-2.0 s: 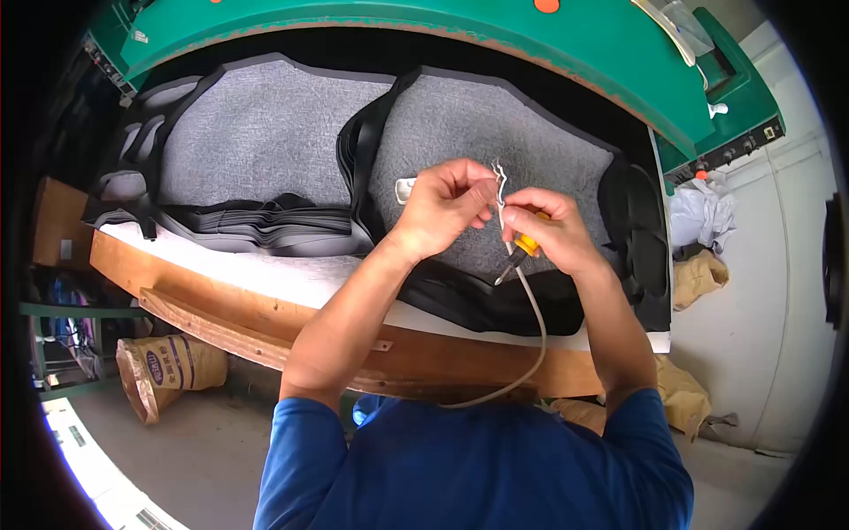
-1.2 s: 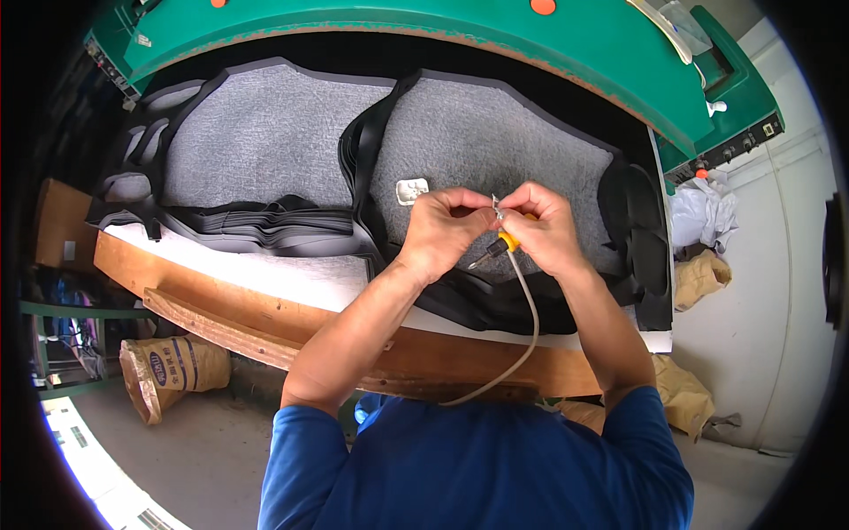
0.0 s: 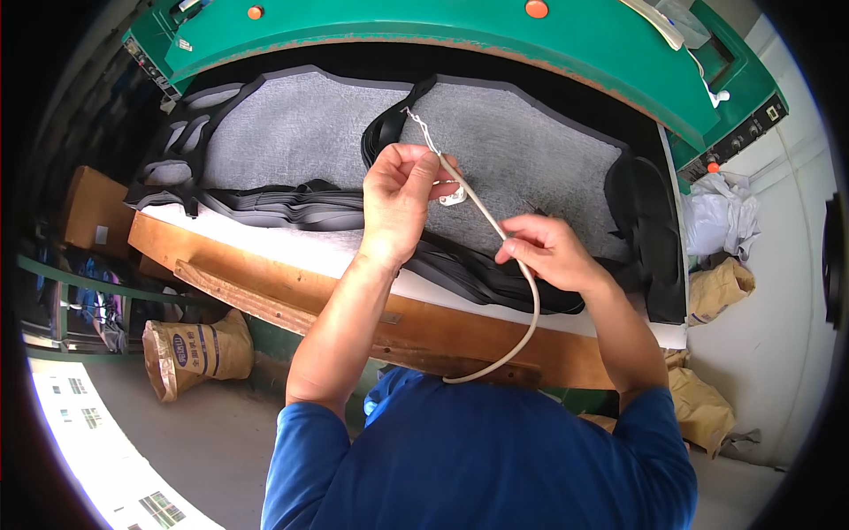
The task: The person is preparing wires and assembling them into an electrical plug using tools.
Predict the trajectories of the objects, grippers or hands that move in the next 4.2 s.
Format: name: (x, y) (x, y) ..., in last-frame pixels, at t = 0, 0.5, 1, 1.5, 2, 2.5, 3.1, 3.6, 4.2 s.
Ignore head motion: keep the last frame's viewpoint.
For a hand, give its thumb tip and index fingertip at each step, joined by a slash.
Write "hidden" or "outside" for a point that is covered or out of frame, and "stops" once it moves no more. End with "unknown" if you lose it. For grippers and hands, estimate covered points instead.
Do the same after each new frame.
white electrical cable: (491, 220) (421, 236) (278, 283) (163, 255) (161, 253) (177, 273) (173, 357) (192, 400) (217, 428)
large black scissors: hidden hidden (194, 11) (194, 11) (193, 9) outside (164, 323) (192, 385) (174, 377)
left hand: (429, 154)/(435, 153) (359, 194)/(368, 190) (271, 292)/(285, 281) (162, 268)/(171, 261) (161, 267)/(165, 259) (176, 283)/(180, 276) (178, 364)/(180, 362) (196, 406)/(198, 405) (202, 418)/(204, 417)
right hand: (509, 241)/(499, 234) (443, 273)/(444, 274) (300, 323)/(300, 319) (201, 118)/(205, 112) (189, 11)/(201, 1) outside (160, 308)/(172, 304) (197, 384)/(194, 373) (184, 379)/(180, 370)

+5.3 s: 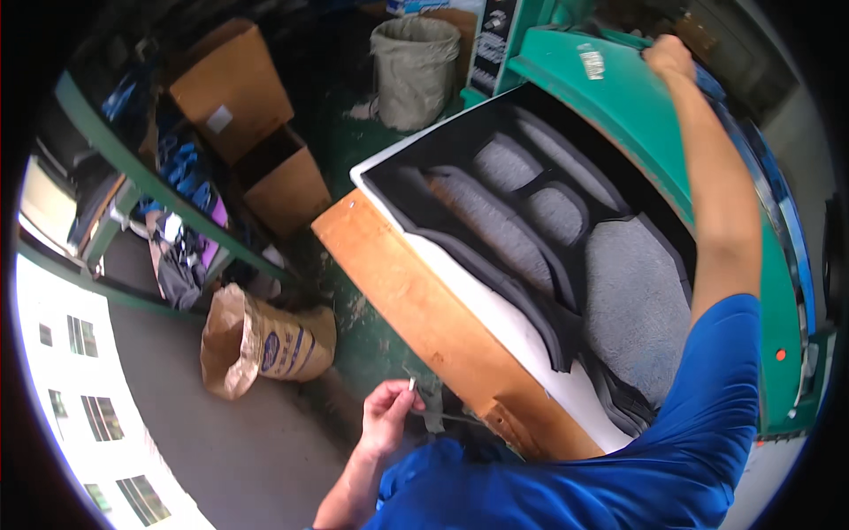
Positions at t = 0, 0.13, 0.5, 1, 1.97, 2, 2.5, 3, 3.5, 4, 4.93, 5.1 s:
white electrical cable: (413, 390) (418, 370) (439, 363) (508, 405) (636, 499) stops
utility knife blade: hidden hidden hidden hidden (616, 495) (612, 492) (640, 487) (676, 470) (674, 470) (668, 476) stops
left hand: (409, 390)/(414, 387) (413, 377)/(419, 369) (429, 370)/(438, 364) (497, 412)/(506, 408) (659, 475)/(665, 465) (659, 475)/(665, 464) (662, 469)/(667, 463) (659, 475)/(663, 473) (657, 476)/(662, 472) stops
right hand: (655, 52)/(661, 51) (669, 51)/(677, 48) (652, 65)/(659, 57) (525, 406)/(520, 399) (622, 502)/(623, 500) (618, 500)/(619, 499) (634, 503)/(638, 502) (664, 483)/(685, 466) (659, 483)/(685, 466) (659, 485)/(674, 483) (657, 485)/(666, 484) (657, 486)/(667, 485)

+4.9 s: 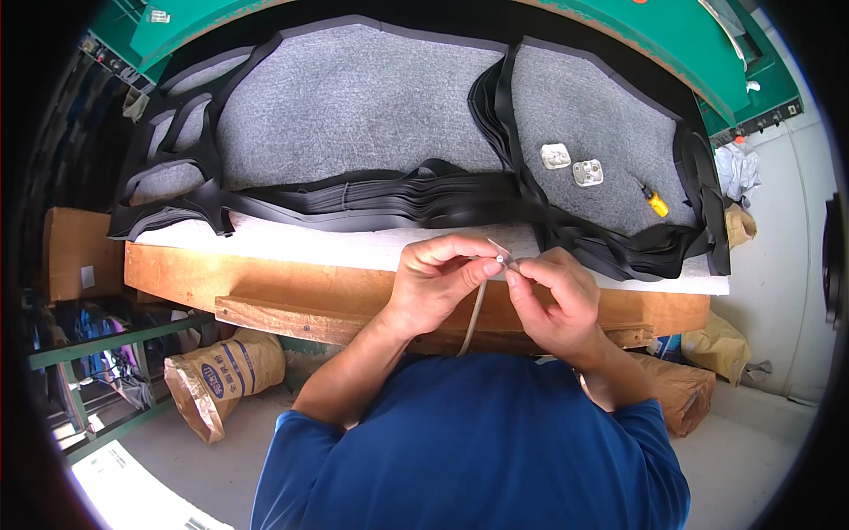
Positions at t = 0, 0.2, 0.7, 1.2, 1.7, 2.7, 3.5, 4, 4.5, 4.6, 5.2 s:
white electrical cable: (479, 303) (478, 304) (472, 311) (468, 307) (462, 311) (469, 303) (468, 302) (467, 295) (492, 303) (489, 304) (470, 323)
utility knife blade: (507, 257) (508, 259) (509, 258) (511, 256) (508, 264) (497, 257) (492, 252) (510, 289) (510, 305) stops
left hand: (493, 269)/(499, 257) (495, 268)/(501, 256) (495, 272)/(503, 259) (494, 268)/(501, 258) (498, 271)/(502, 264) (474, 263)/(475, 247) (479, 263)/(479, 251) (462, 241)/(465, 229) (490, 261)/(496, 251) (489, 262)/(495, 252) (487, 258)/(488, 253)
right hand: (517, 272)/(521, 266) (519, 274)/(524, 265) (519, 275)/(525, 267) (524, 275)/(529, 266) (529, 278)/(530, 267) (506, 285)/(519, 281) (501, 280)/(511, 274) (529, 304)/(532, 298) (505, 275)/(513, 258) (503, 272)/(508, 255) (495, 261)/(494, 257)

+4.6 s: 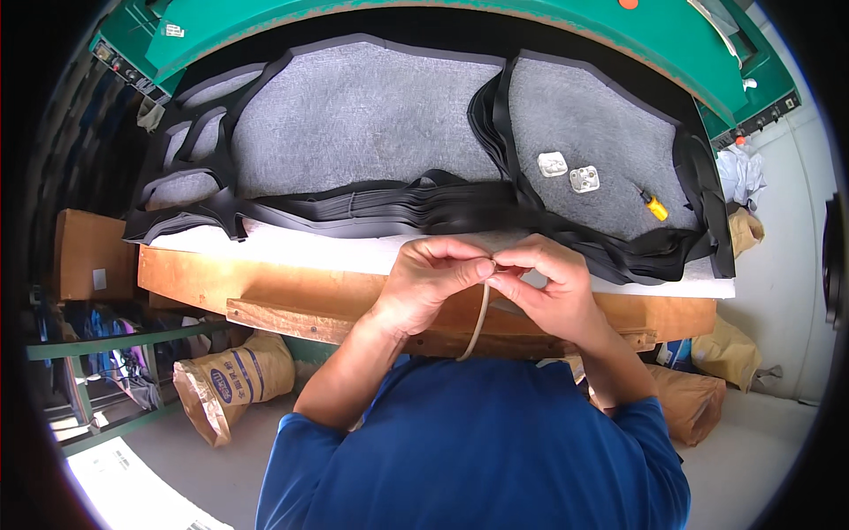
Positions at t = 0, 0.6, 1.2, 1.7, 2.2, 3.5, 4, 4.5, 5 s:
white electrical cable: (484, 305) (467, 324) (470, 309) (473, 302) (475, 297) stops
left hand: (483, 265)/(489, 255) (483, 261)/(484, 257) (482, 259)/(485, 253) (477, 253)/(480, 250) (464, 244)/(465, 247) (472, 259)/(470, 284) (467, 245)/(466, 284) (477, 248)/(468, 265) (475, 239)/(470, 272)
right hand: (497, 274)/(502, 257) (491, 264)/(490, 260) (494, 257)/(492, 255) (489, 257)/(489, 256) (496, 243)/(496, 246) (491, 257)/(495, 285) (497, 247)/(504, 281) (503, 245)/(510, 279) (494, 258)/(500, 289)

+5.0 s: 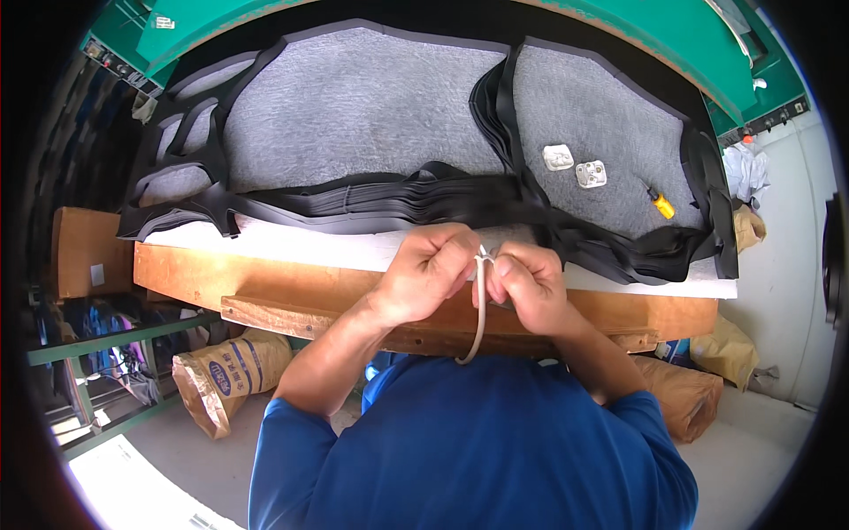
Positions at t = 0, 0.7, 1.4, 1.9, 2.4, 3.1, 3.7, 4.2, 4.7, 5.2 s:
white electrical cable: (482, 301) (490, 307) (491, 303) (473, 307) (475, 292) (479, 288) (470, 302) (419, 321) (239, 303) (240, 286)
left hand: (478, 240)/(472, 274) (484, 265)/(472, 280) (467, 279)/(458, 300) (490, 244)/(487, 261) (478, 225)/(471, 250) (462, 242)/(471, 246) (474, 283)/(477, 270) (406, 310)/(404, 290) (242, 308)/(239, 294) (240, 296)/(240, 295)
right hand: (497, 260)/(502, 291) (510, 261)/(506, 302) (521, 240)/(522, 280) (491, 261)/(490, 278) (488, 265)/(502, 278) (486, 271)/(487, 261) (494, 236)/(485, 233) (414, 259)/(415, 271) (228, 193)/(235, 184) outside

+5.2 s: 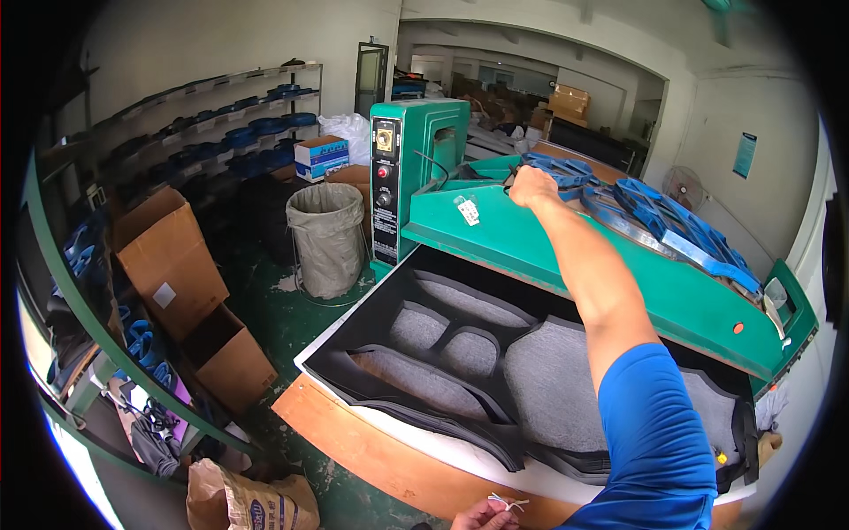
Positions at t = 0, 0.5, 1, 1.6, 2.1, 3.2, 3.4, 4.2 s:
white electrical cable: (509, 506) (508, 508) (510, 511) (526, 509) (512, 513) outside (470, 516) (483, 489)
large black scissors: (511, 180) (531, 193) (593, 485) (570, 516) (553, 518) (491, 311) (508, 203) (530, 196)
left hand: (506, 513)/(508, 512) (503, 508)/(502, 503) (506, 509)/(503, 505) (522, 513)/(521, 508) (507, 519)/(507, 516) outside (470, 524)/(465, 514) (485, 488)/(482, 475)
right hand: (515, 187)/(518, 182) (544, 210)/(538, 213) (627, 513)/(608, 487) outside/(591, 514) outside/(571, 517) (524, 370)/(516, 335) (519, 245)/(527, 226) (518, 183)/(523, 187)

